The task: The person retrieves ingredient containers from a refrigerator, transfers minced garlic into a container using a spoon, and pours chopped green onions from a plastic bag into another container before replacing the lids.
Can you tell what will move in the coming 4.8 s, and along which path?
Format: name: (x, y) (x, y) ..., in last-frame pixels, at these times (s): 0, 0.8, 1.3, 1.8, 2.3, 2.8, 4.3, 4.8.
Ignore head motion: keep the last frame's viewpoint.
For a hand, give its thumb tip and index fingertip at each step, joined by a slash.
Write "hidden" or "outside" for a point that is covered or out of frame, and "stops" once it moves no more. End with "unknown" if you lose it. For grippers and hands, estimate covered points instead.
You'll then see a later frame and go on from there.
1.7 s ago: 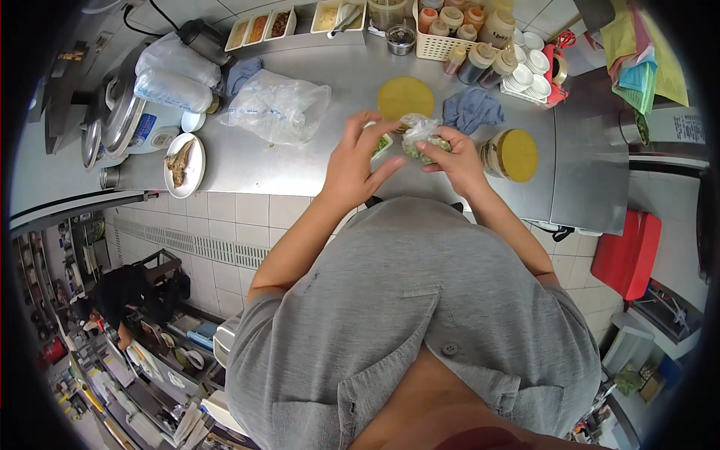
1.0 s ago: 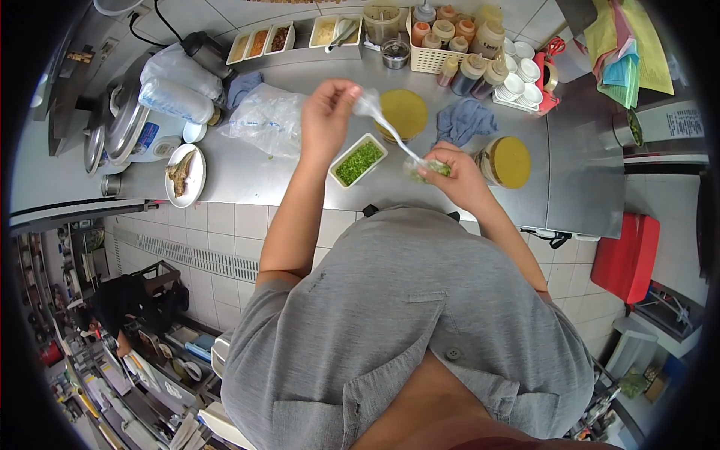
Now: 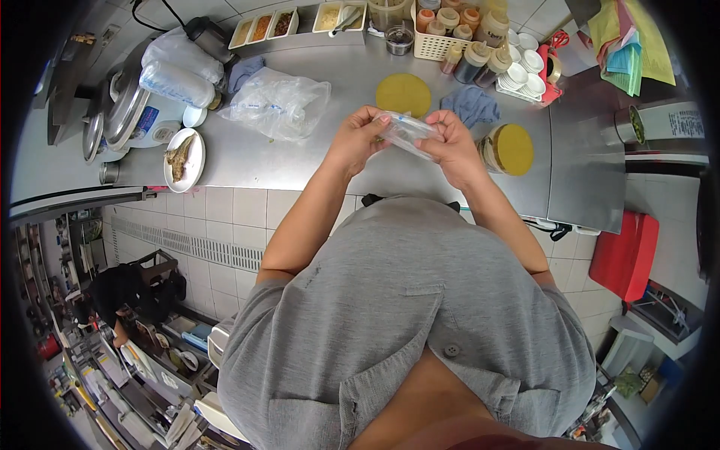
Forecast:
small clear green onion bag: (407, 134) (392, 134) (326, 111) (340, 116) (345, 110) (351, 131) (360, 140) (355, 136)
left hand: (391, 118)/(389, 120) (374, 152)/(388, 125) (314, 125)/(317, 93) (317, 134)/(326, 99) (348, 154)/(359, 148) (337, 152)/(331, 143) (346, 158)/(337, 142) (341, 152)/(335, 146)
right hand: (419, 138)/(425, 121) (416, 138)/(400, 125) (383, 148)/(368, 128) (366, 97)/(346, 124) (354, 96)/(347, 89) (364, 129)/(353, 112) (379, 134)/(375, 128) (370, 129)/(369, 124)

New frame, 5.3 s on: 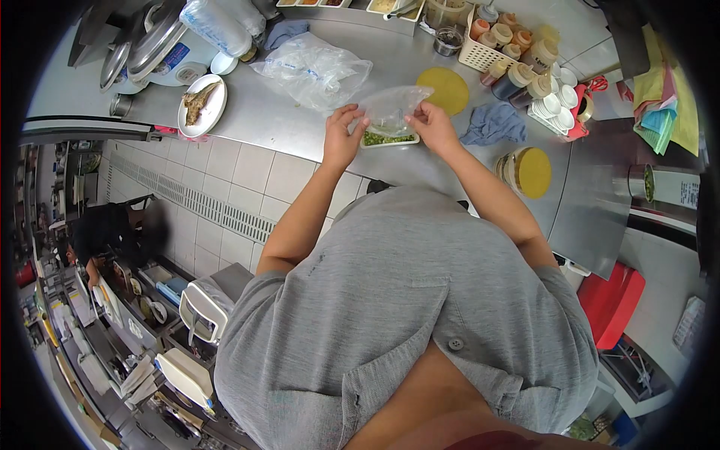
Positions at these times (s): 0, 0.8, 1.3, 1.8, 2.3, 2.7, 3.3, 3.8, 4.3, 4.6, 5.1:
small clear green onion bag: (393, 110) (436, 94) (394, 92) (273, 91) (317, 70) (335, 71) hidden hidden hidden hidden hidden
white rectangular green onion container: (389, 136) (389, 136) (389, 136) (389, 136) (389, 136) (389, 136) (389, 136) (373, 82) outside outside outside
large translucent plastic bag: (313, 72) (313, 72) (313, 72) (301, 63) (330, 45) (369, 47) (315, 55) stops
left hand: (366, 123)/(363, 117) (361, 143)/(374, 135) (389, 136)/(370, 81) (286, 96)/(278, 93) (324, 81)/(319, 72) (335, 74)/(346, 70) (346, 89)/(343, 67) (358, 96)/(363, 61) outside (416, 28)/outside (456, 118)/(469, 77)
right hand: (405, 119)/(412, 116) (443, 112)/(440, 113) (399, 108)/(395, 109) (354, 79)/(354, 68) (326, 76)/(305, 52) (338, 86)/(316, 51) (501, 116)/(503, 98) (539, 158)/(543, 151) (542, 175)/(547, 169) (544, 190)/(549, 184) (506, 168)/(510, 156)

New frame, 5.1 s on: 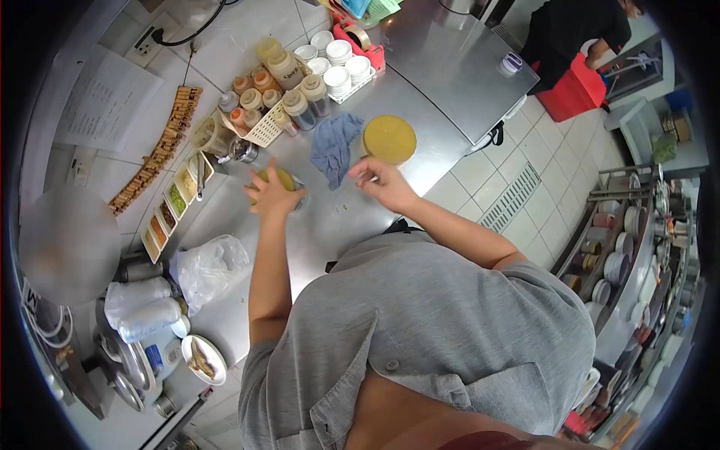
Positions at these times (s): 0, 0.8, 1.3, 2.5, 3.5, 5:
yellow-lidded jar with blue label: (279, 187) (290, 290) (293, 413) (230, 406) (253, 401) outside
yellow-lidded jar of minced garlic: (387, 142) (387, 142) (387, 142) (377, 136) (362, 134) (175, 401)
left hand: (304, 196)/(273, 163) (285, 313)/(247, 299) (304, 420)/(268, 420) (221, 437)/(216, 417) (235, 420)/(235, 411) outside
right hand: (360, 184)/(352, 175) (325, 299)/(273, 264) (313, 413)/(276, 408) (367, 149)/(377, 111) (349, 151)/(375, 122) (185, 403)/(169, 396)

